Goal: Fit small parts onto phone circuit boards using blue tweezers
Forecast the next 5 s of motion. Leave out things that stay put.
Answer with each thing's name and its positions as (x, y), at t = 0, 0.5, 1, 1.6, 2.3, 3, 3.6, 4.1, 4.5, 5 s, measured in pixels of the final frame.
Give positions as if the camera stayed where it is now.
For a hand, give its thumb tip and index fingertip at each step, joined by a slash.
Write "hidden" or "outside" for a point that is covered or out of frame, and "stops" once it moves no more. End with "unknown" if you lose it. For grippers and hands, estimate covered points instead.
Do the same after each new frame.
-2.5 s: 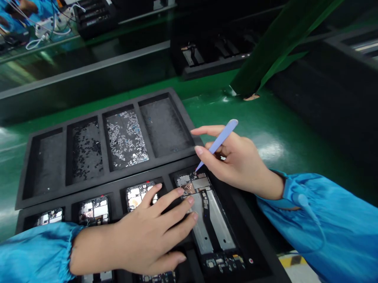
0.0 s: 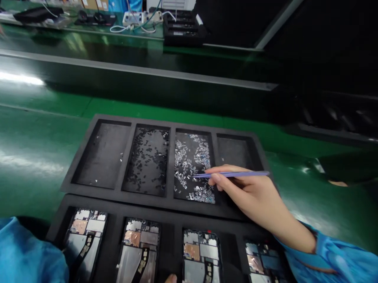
blue tweezers: (232, 175) (222, 185) (154, 215) (148, 219) (167, 197) (151, 222) (151, 229) (148, 235) (148, 233) (156, 228)
right hand: (211, 175)/(211, 186) (204, 183)/(196, 184) (128, 215)/(141, 231) (127, 215)/(131, 223) (137, 205)/(142, 208) (128, 222)/(128, 225) (130, 225)/(126, 227) (129, 227)/(123, 232) (129, 226)/(123, 230) (130, 225)/(132, 222)

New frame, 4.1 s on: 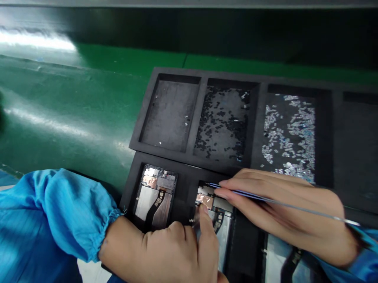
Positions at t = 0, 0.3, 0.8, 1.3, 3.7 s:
blue tweezers: (272, 201) (271, 199) (281, 196) (359, 119) (197, 145)
left hand: (216, 273)/(205, 221) (216, 271)/(205, 222) (217, 270)/(204, 220) (207, 264)/(201, 226) (175, 234)/(184, 220)
right hand: (222, 189)/(219, 193) (223, 188)/(220, 191) (223, 187)/(225, 185) (293, 123)/(272, 132) (154, 154)/(165, 172)

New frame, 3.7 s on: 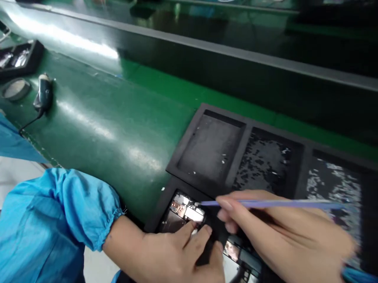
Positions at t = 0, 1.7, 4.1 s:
blue tweezers: (272, 204) (322, 255) hidden
left hand: (203, 274)/(213, 262) (195, 271)/(196, 252) (187, 208)/(191, 200)
right hand: (215, 194)/(218, 213) (258, 236)/(255, 221) unknown

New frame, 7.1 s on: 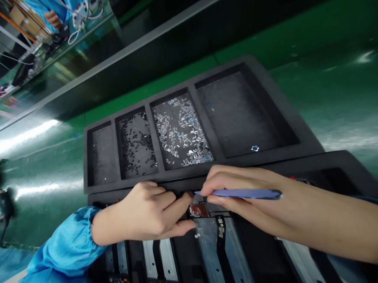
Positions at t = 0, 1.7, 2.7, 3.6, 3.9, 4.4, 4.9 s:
blue tweezers: (237, 193) (242, 123) (180, 108) (273, 108) (358, 152) (329, 158) (351, 152)
left hand: (194, 223)/(188, 197) (191, 225)/(184, 197) (193, 225)/(186, 195) (188, 227)/(188, 200) (210, 225)/(218, 195) (242, 216)/(248, 185) (238, 212)/(246, 186)
right hand: (208, 196)/(214, 204) (179, 132)/(173, 133) (165, 117)/(168, 126) (228, 122)/(234, 145) (309, 159)/(299, 158) (309, 168)/(301, 161) (325, 160)/(326, 170)

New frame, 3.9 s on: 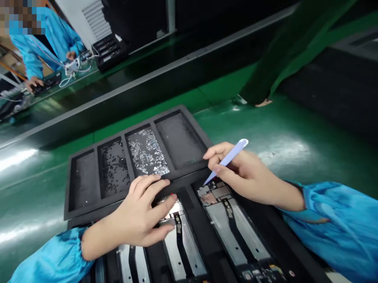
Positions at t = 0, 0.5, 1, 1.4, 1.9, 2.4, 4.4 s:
blue tweezers: (226, 160) (218, 164) (223, 160) (235, 143) (235, 143) (195, 139) (170, 183)
left hand: (170, 220)/(174, 197) (191, 211)/(194, 188) (192, 210)/(195, 189) (192, 208)/(195, 190) (194, 210)/(196, 190) (196, 215)/(195, 193) unknown
right hand: (211, 166)/(209, 166) (212, 171)/(207, 168) (214, 166)/(217, 171) (222, 140)/(230, 146) (225, 140)/(231, 146) (179, 144)/(183, 151) (148, 193)/(158, 200)

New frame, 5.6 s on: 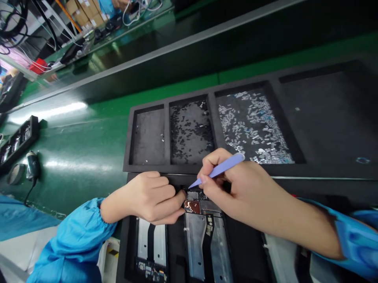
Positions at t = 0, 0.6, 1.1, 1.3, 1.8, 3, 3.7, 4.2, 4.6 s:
blue tweezers: (217, 171) (223, 174) (233, 142) (358, 46) (230, 76) (224, 94) (220, 100) (222, 100) (218, 106)
left hand: (182, 208)/(183, 196) (184, 208)/(186, 197) (183, 208)/(188, 193) (177, 209)/(187, 194) (151, 164)/(159, 165) (154, 166)/(162, 167) (159, 170)/(165, 173) stops
right hand: (202, 177)/(205, 178) (205, 178)/(207, 183) (227, 133)/(236, 151) (305, 43)/(302, 79) (215, 71)/(218, 88) (205, 101)/(209, 111) (202, 106)/(209, 119) (204, 106)/(209, 117) (203, 111)/(208, 122)

